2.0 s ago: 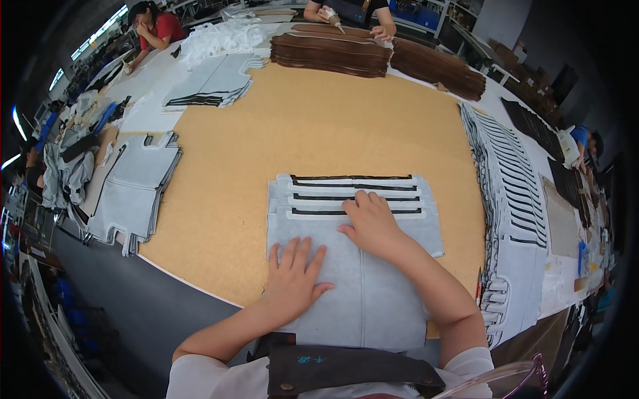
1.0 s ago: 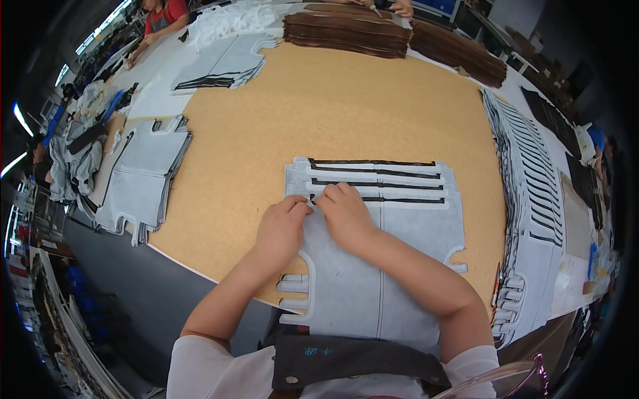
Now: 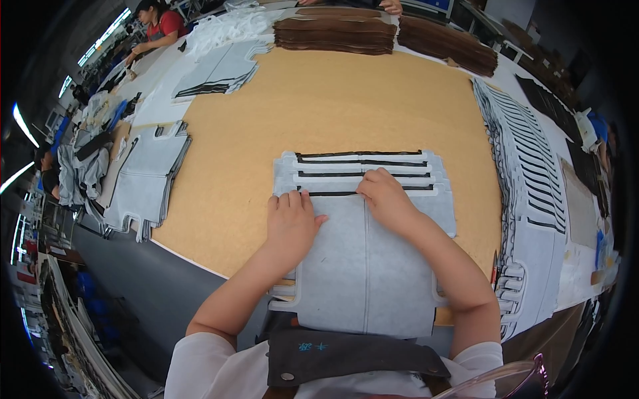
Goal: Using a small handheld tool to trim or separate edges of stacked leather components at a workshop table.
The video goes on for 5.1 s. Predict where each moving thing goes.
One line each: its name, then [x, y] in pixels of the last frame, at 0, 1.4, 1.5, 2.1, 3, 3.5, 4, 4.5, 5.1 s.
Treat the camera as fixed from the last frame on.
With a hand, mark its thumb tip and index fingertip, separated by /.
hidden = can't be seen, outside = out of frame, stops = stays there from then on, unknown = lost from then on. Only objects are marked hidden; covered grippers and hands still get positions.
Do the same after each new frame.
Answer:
left hand: [323, 218]/[309, 191] [368, 219]/[370, 203] [369, 219]/[370, 204] [376, 216]/[381, 202] [382, 217]/[382, 209] [382, 219]/[395, 206] [381, 219]/[394, 207] [349, 216]/[357, 198] [304, 211]/[301, 192]
right hand: [367, 196]/[360, 194] [397, 215]/[388, 208] [399, 215]/[390, 208] [433, 214]/[426, 203] [404, 225]/[397, 205] [426, 228]/[430, 210] [409, 233]/[413, 210] [414, 233]/[424, 210] [346, 202]/[356, 193]

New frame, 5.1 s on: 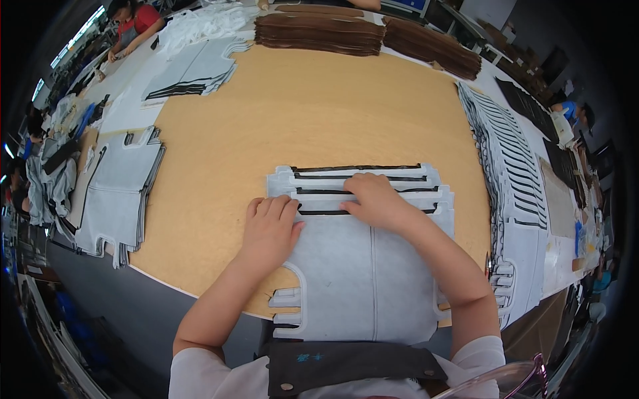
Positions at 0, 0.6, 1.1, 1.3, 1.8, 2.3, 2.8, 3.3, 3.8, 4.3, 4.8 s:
left hand: [299, 225]/[295, 204] [292, 220]/[292, 200] [314, 221]/[306, 194] [325, 224]/[308, 195] [334, 227]/[313, 190] [329, 229]/[305, 195] [351, 219]/[348, 192] [359, 210]/[366, 193] [368, 209]/[374, 195] [369, 208]/[381, 195] [388, 213]/[398, 195]
right hand: [342, 213]/[351, 203] [309, 210]/[301, 204] [347, 205]/[336, 200] [365, 205]/[355, 199] [346, 211]/[334, 200] [359, 207]/[347, 197] [371, 206]/[363, 200] [375, 204]/[370, 201] [402, 208]/[393, 203] [407, 210]/[400, 204] [414, 203]/[409, 201]

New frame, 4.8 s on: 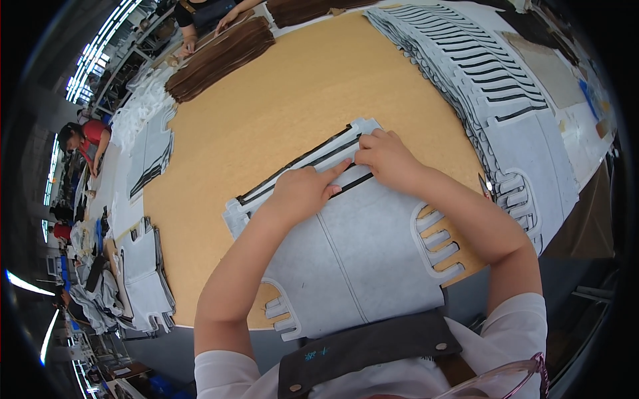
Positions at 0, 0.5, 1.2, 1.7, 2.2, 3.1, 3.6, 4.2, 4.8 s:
stack of grey leather panels with black edge strips: [332, 236] [331, 236] [331, 236] [333, 238] [333, 240] [331, 243] [334, 245] stops
left hand: [340, 189]/[345, 165] [353, 188]/[356, 162] [322, 207]/[315, 184] [322, 226]/[320, 202] [242, 225]/[233, 218] [243, 219]/[240, 212] [273, 224]/[260, 207] [314, 205]/[298, 199] [307, 200]/[303, 179]
right hand: [368, 163]/[362, 163] [384, 163]/[380, 162] [386, 161]/[375, 157] [342, 215]/[332, 176] [309, 178]/[312, 156] [268, 216]/[258, 216] [307, 192]/[293, 193] [317, 182]/[306, 179] [330, 180]/[314, 182]

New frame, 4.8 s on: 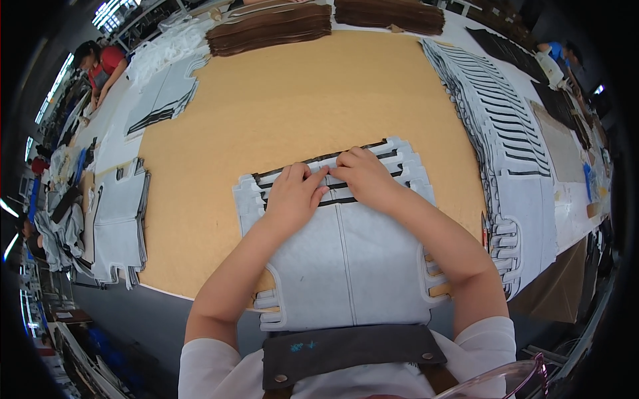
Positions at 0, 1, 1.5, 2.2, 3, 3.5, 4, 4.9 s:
left hand: [325, 190]/[328, 169] [338, 187]/[340, 171] [362, 181]/[369, 165] [363, 185]/[369, 166] [246, 192]/[241, 192] [252, 200]/[241, 196] [253, 201]/[251, 184] [248, 198]/[249, 182]
right hand: [350, 179]/[335, 175] [379, 178]/[376, 174] [398, 174]/[392, 173] [389, 179]/[381, 164] [334, 163]/[338, 154] [326, 164]/[336, 157] [278, 180]/[280, 173] [275, 186]/[267, 186]

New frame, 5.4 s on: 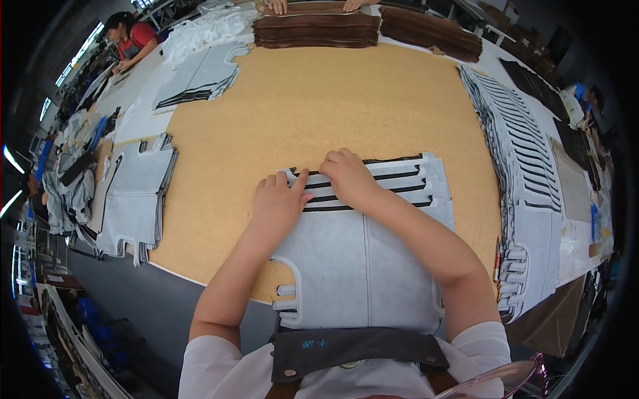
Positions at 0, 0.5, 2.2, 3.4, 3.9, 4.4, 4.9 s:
left hand: [305, 194]/[299, 172] [324, 198]/[314, 166] [370, 194]/[361, 164] [382, 183]/[385, 167] [392, 188]/[396, 164] [397, 185]/[401, 165] [367, 189]/[367, 168]
right hand: [334, 176]/[325, 174] [351, 178]/[336, 171] [391, 179]/[383, 174] [407, 180]/[392, 171] [415, 178]/[407, 174] [426, 175]/[418, 171] [426, 174]/[419, 172]

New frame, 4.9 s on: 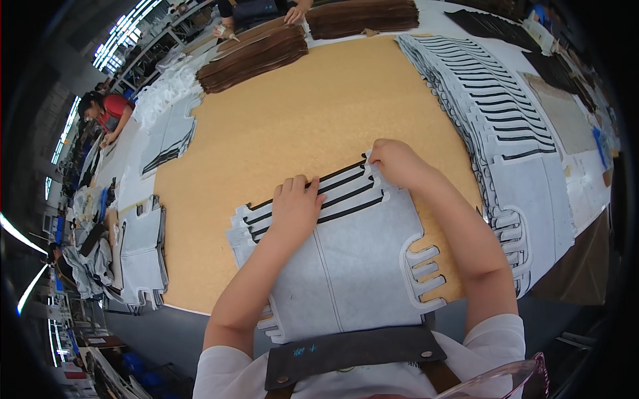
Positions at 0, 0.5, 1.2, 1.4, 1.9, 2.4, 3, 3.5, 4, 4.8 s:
stack of grey leather panels with black edge strips: [323, 251] [320, 252] [319, 255] [325, 253] [331, 255] [331, 251] [322, 252] [320, 250] [320, 244] [268, 212]
left hand: [322, 198]/[317, 178] [259, 217]/[241, 202] [264, 216]/[248, 205] [264, 221]/[249, 211] [274, 223]/[251, 198] [278, 206]/[261, 182] [244, 205]/[242, 194] [239, 205]/[243, 194] [234, 199]/[236, 185] [205, 192]/[218, 183]
right hand: [381, 164]/[374, 164] [377, 166]/[374, 166] [375, 168]/[373, 169] [372, 166]/[373, 167] [293, 223]/[286, 188] [345, 242]/[339, 219] [333, 211]/[335, 204] [331, 204]/[323, 193] [329, 186]/[327, 176] [278, 145]/[260, 132]

